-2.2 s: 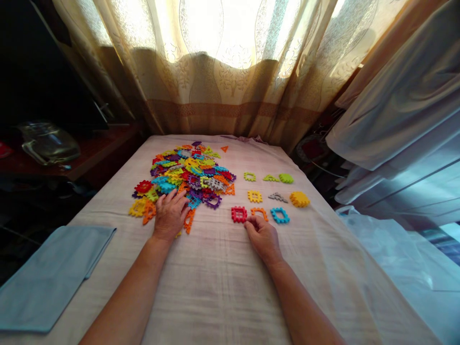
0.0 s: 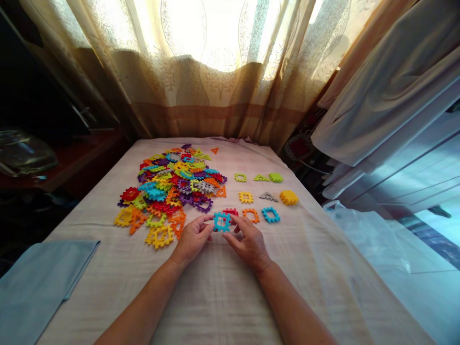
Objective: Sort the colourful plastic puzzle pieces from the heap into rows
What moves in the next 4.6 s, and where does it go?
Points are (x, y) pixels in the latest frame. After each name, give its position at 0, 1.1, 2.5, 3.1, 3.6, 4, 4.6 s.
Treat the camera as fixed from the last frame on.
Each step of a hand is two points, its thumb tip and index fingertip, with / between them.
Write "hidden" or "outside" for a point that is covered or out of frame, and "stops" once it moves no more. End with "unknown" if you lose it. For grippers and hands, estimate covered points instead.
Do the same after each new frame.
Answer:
blue square frame piece: (222, 222) (225, 222) (270, 213) stops
left hand: (217, 224)/(215, 217) (220, 227)/(217, 222) (217, 229)/(216, 223) (216, 229)/(216, 223) (206, 219)/(207, 215) (152, 195)/(140, 187) (149, 192)/(143, 188)
right hand: (226, 233)/(228, 216) (232, 229)/(229, 221) (279, 220)/(275, 215) (281, 217)/(276, 210) (249, 226)/(240, 223) stops

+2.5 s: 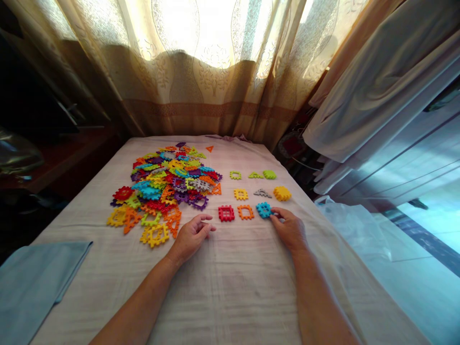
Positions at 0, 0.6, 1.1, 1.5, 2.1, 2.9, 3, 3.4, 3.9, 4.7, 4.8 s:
blue window-grid square piece: (142, 186) (142, 186) (142, 186) (142, 186) (141, 188) (161, 199) (163, 201) (191, 217) (182, 213) (204, 228) (205, 228)
lime green solid square piece: hidden hidden hidden hidden hidden (179, 201) (180, 204) (202, 222) (200, 223) (195, 218) (195, 218)
left hand: (212, 226)/(212, 220) (211, 226)/(212, 220) (202, 216)/(202, 213) (146, 194)/(133, 185) (143, 191)/(137, 187) (157, 209)/(153, 197) (162, 211)/(158, 198) (185, 226)/(186, 213) (178, 223)/(175, 209) (198, 236)/(198, 216) (198, 236)/(198, 215)
right hand: (272, 216)/(269, 211) (274, 212)/(270, 206) (244, 222)/(235, 219) (245, 222)/(236, 219) (245, 222)/(237, 220) (244, 223)/(235, 221) (244, 223)/(235, 220) (217, 235)/(208, 220) (202, 244)/(196, 232) (213, 231)/(212, 225) (214, 229)/(213, 225)

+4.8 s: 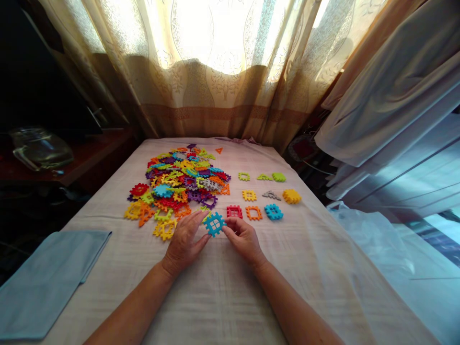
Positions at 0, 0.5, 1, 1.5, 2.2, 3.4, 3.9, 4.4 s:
blue window-grid square piece: (214, 224) (278, 206) (276, 210) stops
left hand: (207, 232)/(208, 212) (202, 229)/(206, 213) (201, 228)/(205, 213) (201, 228)/(205, 212) (201, 228)/(205, 212) (200, 228)/(205, 212) (170, 207)/(170, 197) (162, 198)/(156, 188)
right hand: (223, 227)/(222, 223) (284, 205)/(286, 206) (284, 207)/(282, 207) (270, 214)/(284, 209) (274, 217)/(278, 208) (271, 216)/(276, 207) (266, 212)/(263, 208) (253, 218)/(247, 216)

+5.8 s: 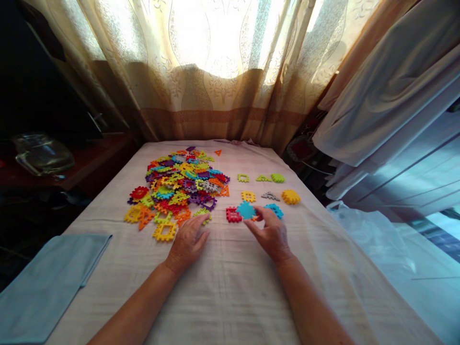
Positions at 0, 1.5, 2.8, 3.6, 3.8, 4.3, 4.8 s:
blue solid toothed piece: (246, 211) (283, 216) (294, 217) (294, 217) hidden hidden hidden
blue solid toothed piece: (165, 195) (155, 200) (184, 211) (228, 227) (276, 205) (292, 213) (294, 213)
left hand: (206, 231)/(209, 215) (161, 203)/(163, 199) (180, 218)/(175, 205) (210, 240)/(211, 219) (204, 235)/(206, 218) stops
right hand: (246, 219)/(253, 209) (281, 213)/(282, 206) (268, 214)/(264, 208) (235, 234)/(237, 217) (272, 211)/(284, 205) (289, 216)/(305, 218) (290, 218)/(303, 214)

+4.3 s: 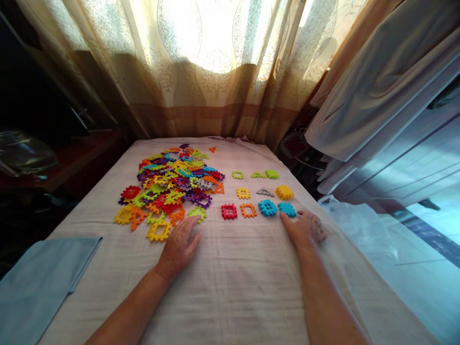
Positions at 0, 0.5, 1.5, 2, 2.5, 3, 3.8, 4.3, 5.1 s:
lime green triangle piece: hidden hidden hidden hidden hidden hidden (198, 202) (217, 215) (219, 227)
left hand: (198, 233)/(201, 217) (198, 234)/(201, 217) (197, 233)/(201, 218) (197, 234)/(201, 218) (194, 230)/(198, 217) (167, 204)/(166, 197) (191, 210)/(190, 214) (213, 225)/(210, 227) (212, 228)/(212, 225)
right hand: (283, 212)/(298, 213) (284, 213)/(296, 209) (266, 211)/(272, 199) (264, 210)/(269, 203) (264, 211)/(270, 203) (267, 211)/(267, 204) (259, 213)/(254, 208) (225, 223)/(221, 221) (225, 224)/(219, 221)

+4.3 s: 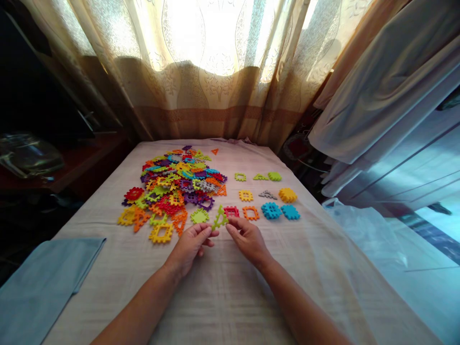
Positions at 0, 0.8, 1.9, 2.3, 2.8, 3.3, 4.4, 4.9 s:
lime green triangle piece: (220, 218) (222, 230) (261, 173) (258, 174) (257, 175) hidden (256, 175) (256, 175)
left hand: (216, 228)/(212, 230) (214, 231)/(215, 227) (214, 224)/(214, 223) (213, 226)/(214, 225) (214, 226)/(214, 225) (213, 223)/(214, 225) (190, 217)/(189, 207) (200, 217)/(198, 213)
right hand: (228, 226)/(224, 224) (228, 227)/(221, 223) (265, 173)/(265, 174) (263, 177)/(260, 177) (262, 178)/(258, 176) (248, 180)/(247, 182) (211, 210)/(209, 217) (213, 210)/(212, 209)

